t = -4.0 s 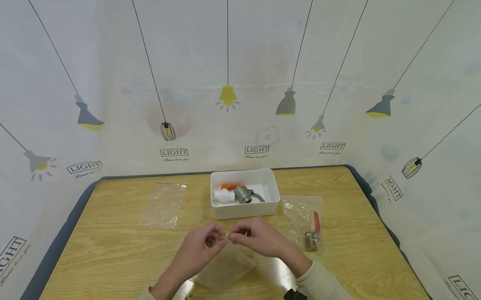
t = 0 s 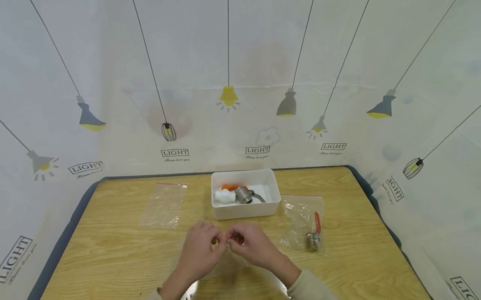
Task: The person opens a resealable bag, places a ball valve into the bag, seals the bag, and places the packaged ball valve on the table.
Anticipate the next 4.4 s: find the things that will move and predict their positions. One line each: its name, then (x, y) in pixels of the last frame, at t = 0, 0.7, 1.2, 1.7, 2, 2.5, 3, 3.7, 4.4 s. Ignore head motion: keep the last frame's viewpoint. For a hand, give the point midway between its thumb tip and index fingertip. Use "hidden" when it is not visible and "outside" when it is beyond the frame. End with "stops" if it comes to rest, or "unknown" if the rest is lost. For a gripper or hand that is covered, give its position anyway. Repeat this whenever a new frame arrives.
clear resealable plastic bag: (224, 269) (224, 272) (224, 270) (223, 270) (224, 270) (223, 268) (218, 265) (215, 259) (214, 258)
left hand: (224, 238) (222, 247) (223, 240) (225, 242) (225, 241) (222, 239) (218, 232) (213, 230) (213, 229)
right hand: (229, 237) (231, 240) (227, 238) (230, 241) (232, 243) (234, 246) (239, 249) (238, 244) (238, 239)

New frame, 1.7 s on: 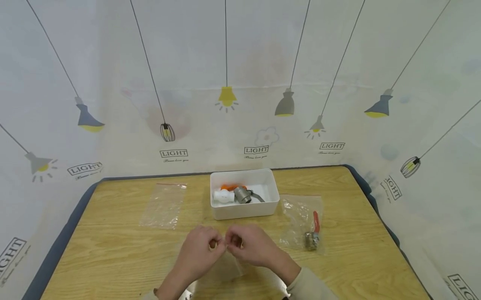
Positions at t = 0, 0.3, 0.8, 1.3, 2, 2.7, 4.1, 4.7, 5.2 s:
clear resealable plastic bag: (222, 270) (223, 269) (222, 268) (218, 265) (214, 259) (213, 258) (200, 266) stops
left hand: (224, 242) (224, 241) (221, 239) (217, 232) (212, 230) (212, 229) (198, 243) stops
right hand: (230, 240) (231, 243) (233, 246) (238, 249) (237, 244) (238, 239) (250, 228) (254, 189) (247, 190)

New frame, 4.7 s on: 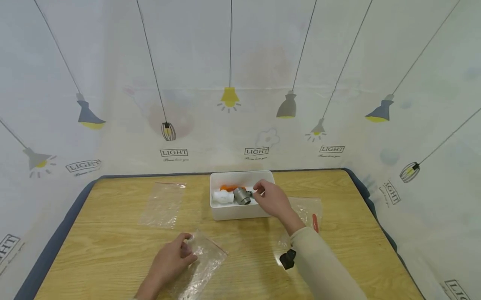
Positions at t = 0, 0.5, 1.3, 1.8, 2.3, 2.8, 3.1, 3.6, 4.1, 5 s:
clear resealable plastic bag: (201, 266) (201, 266) (201, 267) (202, 267) (202, 268) (202, 268) (203, 267) (204, 268) (203, 267) (211, 270)
steel ball valve with gray handle: (242, 196) (241, 195) (240, 194) (241, 194) (241, 194) (242, 186) (241, 181) (244, 192) (249, 220) (247, 242)
left hand: (198, 242) (196, 241) (196, 241) (197, 242) (196, 242) (196, 241) (199, 240) (202, 241) (204, 243) (210, 250)
right hand: (254, 190) (247, 191) (240, 193) (241, 193) (240, 193) (241, 186) (240, 181) (241, 191) (245, 217) (243, 237)

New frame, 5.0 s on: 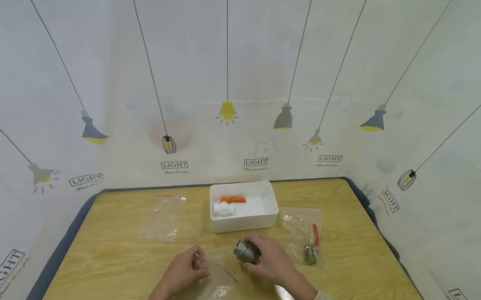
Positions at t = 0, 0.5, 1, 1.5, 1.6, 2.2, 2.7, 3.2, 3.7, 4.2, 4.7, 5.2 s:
steel ball valve with gray handle: (247, 252) (244, 251) (243, 256) (240, 257) (239, 257) (235, 259) (233, 260) (229, 266) (223, 275) (220, 276) (219, 273) (219, 268)
left hand: (210, 261) (215, 257) (219, 255) (221, 255) (222, 255) (225, 252) (226, 250) (225, 246) (226, 247) (225, 248) (225, 246) (224, 242)
right hand: (244, 248) (242, 247) (241, 252) (238, 252) (237, 251) (233, 254) (233, 253) (234, 262) (230, 270) (228, 270) (227, 268) (224, 262)

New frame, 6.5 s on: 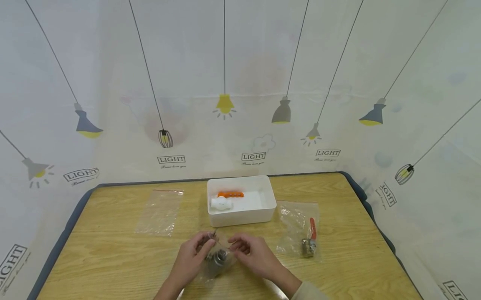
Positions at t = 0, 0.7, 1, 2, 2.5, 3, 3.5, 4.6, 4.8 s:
clear resealable plastic bag: (215, 261) (219, 254) (219, 252) (226, 248) stops
steel ball valve with gray handle: (218, 259) (220, 258) (221, 259) (228, 255) stops
right hand: (232, 243) (233, 237) (235, 234) (242, 226) (227, 223) (222, 226) stops

